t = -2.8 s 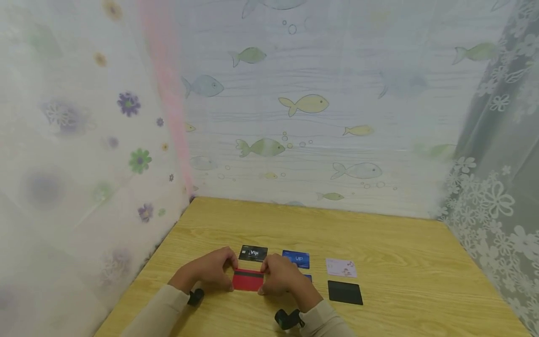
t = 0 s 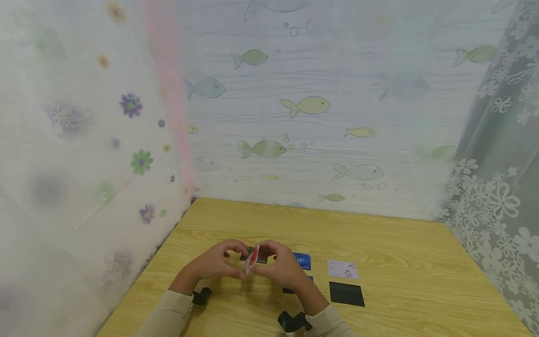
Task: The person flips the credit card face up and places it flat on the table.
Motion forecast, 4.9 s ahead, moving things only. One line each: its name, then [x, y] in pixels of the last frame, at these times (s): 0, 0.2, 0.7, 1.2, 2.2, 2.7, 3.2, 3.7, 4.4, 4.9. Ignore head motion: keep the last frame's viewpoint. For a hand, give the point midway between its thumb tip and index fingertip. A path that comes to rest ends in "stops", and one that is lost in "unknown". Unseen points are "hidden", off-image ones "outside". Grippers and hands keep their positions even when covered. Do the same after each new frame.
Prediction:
red and white credit card: [253, 258] [253, 258] [251, 263] [250, 271] [248, 278] stops
left hand: [245, 264] [245, 265] [240, 262] [239, 271] [236, 277] [238, 275] [249, 264] [269, 266] [286, 281] [283, 285]
right hand: [249, 257] [250, 256] [253, 262] [254, 275] [253, 282] [254, 278] [263, 269] [287, 268] [307, 282] [308, 288]

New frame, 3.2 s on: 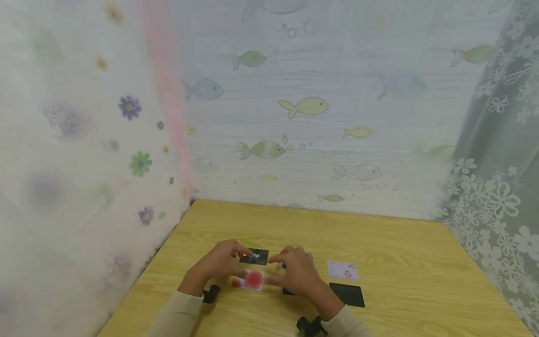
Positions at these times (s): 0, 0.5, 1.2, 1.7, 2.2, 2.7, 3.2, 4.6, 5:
blue VIP credit card: [290, 290] [290, 290] [299, 280] [300, 282] [298, 282] [296, 283] [298, 283] [297, 272] [296, 268]
left hand: [249, 265] [269, 267] [286, 282] [282, 286] [281, 285] [282, 285] [282, 286] [287, 270] [289, 267]
right hand: [263, 271] [287, 269] [307, 283] [307, 289] [307, 290] [307, 289] [307, 289] [291, 277] [288, 271]

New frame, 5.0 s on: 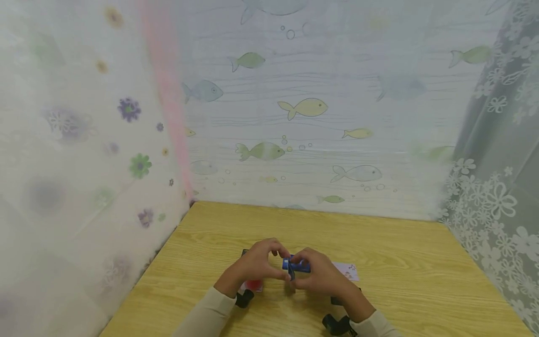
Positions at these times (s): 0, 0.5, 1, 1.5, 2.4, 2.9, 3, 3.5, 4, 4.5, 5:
blue VIP credit card: [291, 271] [291, 267] [291, 263] [292, 261] [293, 268] [294, 276] [293, 277] [293, 280] stops
left hand: [288, 268] [291, 266] [290, 265] [289, 269] [287, 273] [284, 280] [283, 280] [282, 283] stops
right hand: [287, 272] [287, 269] [289, 263] [291, 259] [299, 271] [300, 283] [300, 284] stops

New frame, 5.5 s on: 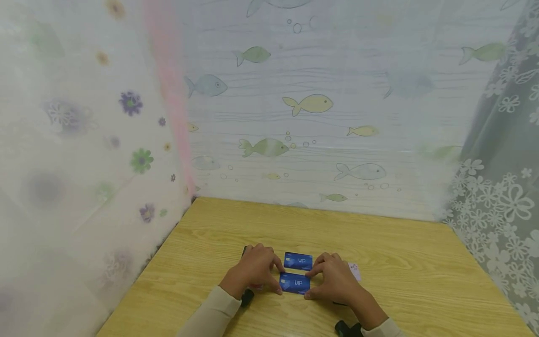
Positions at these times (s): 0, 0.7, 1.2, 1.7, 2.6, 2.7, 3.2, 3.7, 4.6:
left hand: [282, 283] [283, 283] [292, 280] [311, 283] [335, 297] stops
right hand: [301, 287] [300, 287] [314, 280] [338, 289] [359, 299] [360, 299] [361, 301] [360, 299] [357, 298]

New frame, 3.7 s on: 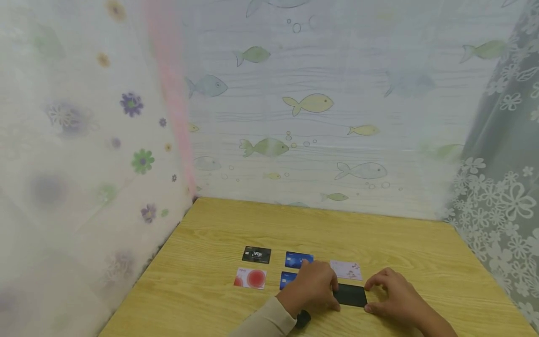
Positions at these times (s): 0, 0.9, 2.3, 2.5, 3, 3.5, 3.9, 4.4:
black VIP credit card: [350, 295] [348, 296] [349, 296] [349, 295] [349, 288] [348, 283] stops
left hand: [337, 302] [337, 300] [336, 297] [337, 295] [338, 285] [343, 280] [346, 277] [345, 274]
right hand: [362, 299] [359, 298] [359, 297] [359, 298] [349, 292] [342, 286] [340, 280] [343, 278]

